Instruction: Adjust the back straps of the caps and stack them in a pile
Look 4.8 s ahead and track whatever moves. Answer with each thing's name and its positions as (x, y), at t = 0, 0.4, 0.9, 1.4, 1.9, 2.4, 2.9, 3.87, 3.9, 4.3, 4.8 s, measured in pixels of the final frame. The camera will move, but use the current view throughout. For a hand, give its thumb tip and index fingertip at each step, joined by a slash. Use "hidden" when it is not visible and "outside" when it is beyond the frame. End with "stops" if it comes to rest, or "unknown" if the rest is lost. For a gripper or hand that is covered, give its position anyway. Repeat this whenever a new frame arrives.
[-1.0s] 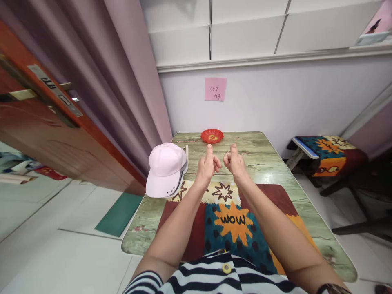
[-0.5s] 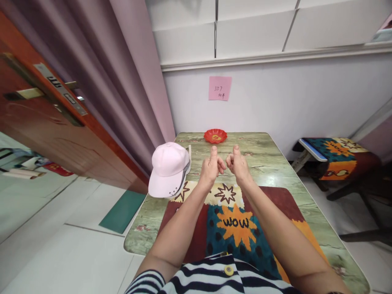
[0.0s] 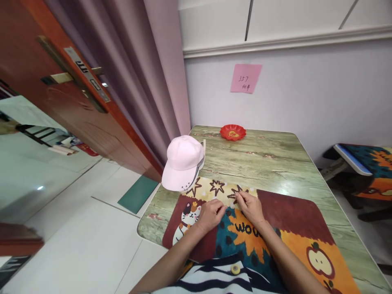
pink baseball cap: (183, 161) (183, 161) (183, 161) (183, 161) (191, 154) (231, 180) (229, 177) (238, 179) (237, 178) (238, 182) (234, 183)
left hand: (225, 207)/(222, 215) (214, 200)/(214, 204) (166, 188)/(169, 190) (171, 186)/(169, 186) (178, 186)/(174, 185) (201, 199)/(200, 193) (202, 197)/(201, 193) (208, 182)/(220, 183) (209, 183)/(221, 183) (222, 178)/(219, 181) (220, 188)/(217, 185)
right hand: (237, 195)/(238, 204) (237, 195)/(237, 202) (237, 196)/(237, 202) (237, 196)/(237, 203) (236, 196)/(237, 203) (268, 183)/(257, 175) (264, 183)/(238, 188) (255, 193)/(258, 188) (254, 192)/(257, 189) (254, 190)/(258, 183) (250, 187)/(249, 183)

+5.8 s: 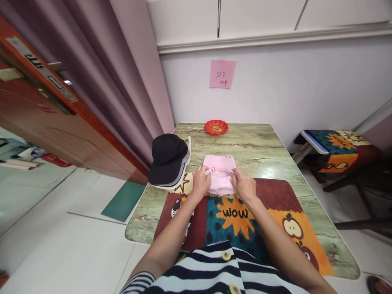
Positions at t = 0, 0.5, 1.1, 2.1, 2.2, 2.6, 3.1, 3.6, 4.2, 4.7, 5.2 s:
left hand: (207, 175)/(211, 173) (213, 178)/(216, 174) (209, 177)/(212, 178) (214, 174)/(216, 173) (215, 176)/(219, 175) (213, 175)/(217, 174) (221, 177)/(219, 173) (219, 175)/(219, 173) (222, 177)/(219, 173) (221, 175)/(220, 171) (218, 174)/(216, 169)
right hand: (232, 174)/(231, 172) (232, 177)/(230, 175) (243, 175)/(241, 178) (242, 174)/(241, 173) (243, 174)/(240, 170) (220, 175)/(219, 172) (223, 177)/(223, 177) (224, 171)/(224, 175) (222, 172)/(224, 177) (222, 172)/(225, 178) (225, 170)/(225, 173)

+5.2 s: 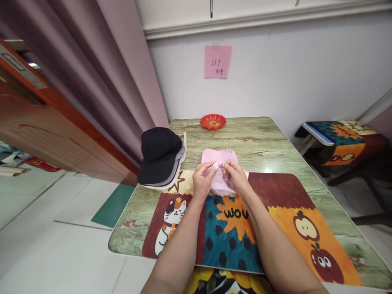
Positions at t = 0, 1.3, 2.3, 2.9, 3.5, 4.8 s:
right hand: (224, 163)/(224, 168) (222, 166)/(222, 171) (222, 167)/(222, 171) (222, 167)/(222, 171) (222, 168)/(222, 169) (219, 171)/(219, 162)

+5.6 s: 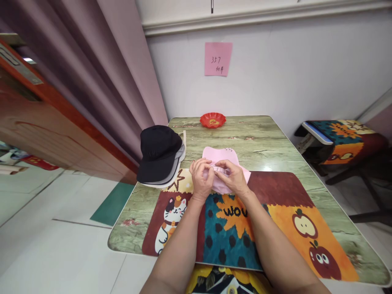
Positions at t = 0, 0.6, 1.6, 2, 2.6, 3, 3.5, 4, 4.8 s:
left hand: (211, 169)/(212, 171) (207, 167)/(208, 169) (219, 171)/(218, 165) (222, 172)/(220, 167) (222, 173)/(221, 165) (220, 171)/(219, 165) (222, 171)/(218, 169) (222, 172)/(221, 168) (223, 173)/(222, 166)
right hand: (216, 172)/(216, 167) (221, 170)/(218, 166) (220, 171)/(218, 164) (222, 170)/(222, 169) (227, 163)/(223, 159) (229, 163)/(225, 161) (225, 168)/(221, 162) (230, 162)/(229, 165) (226, 163)/(228, 166)

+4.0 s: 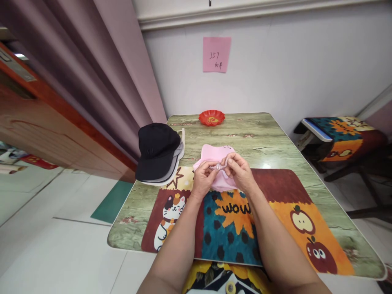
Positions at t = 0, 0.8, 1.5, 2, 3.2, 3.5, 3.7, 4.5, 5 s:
right hand: (228, 159)/(227, 163) (224, 161)/(226, 163) (224, 166)/(227, 168) (223, 166)/(226, 168) stops

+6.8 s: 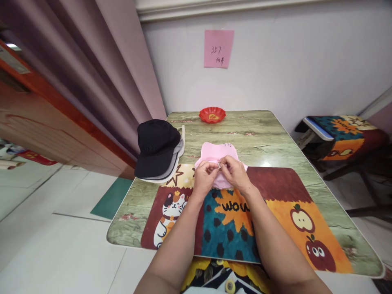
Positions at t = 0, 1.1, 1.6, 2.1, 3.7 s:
left hand: (217, 169)/(218, 168) (215, 169)/(214, 170) (215, 170)/(214, 170) (207, 167)/(208, 166) (206, 162)/(207, 156)
right hand: (223, 166)/(222, 167) (219, 169)/(214, 165) (219, 169)/(215, 166) (221, 168)/(218, 164) (231, 158)/(228, 160)

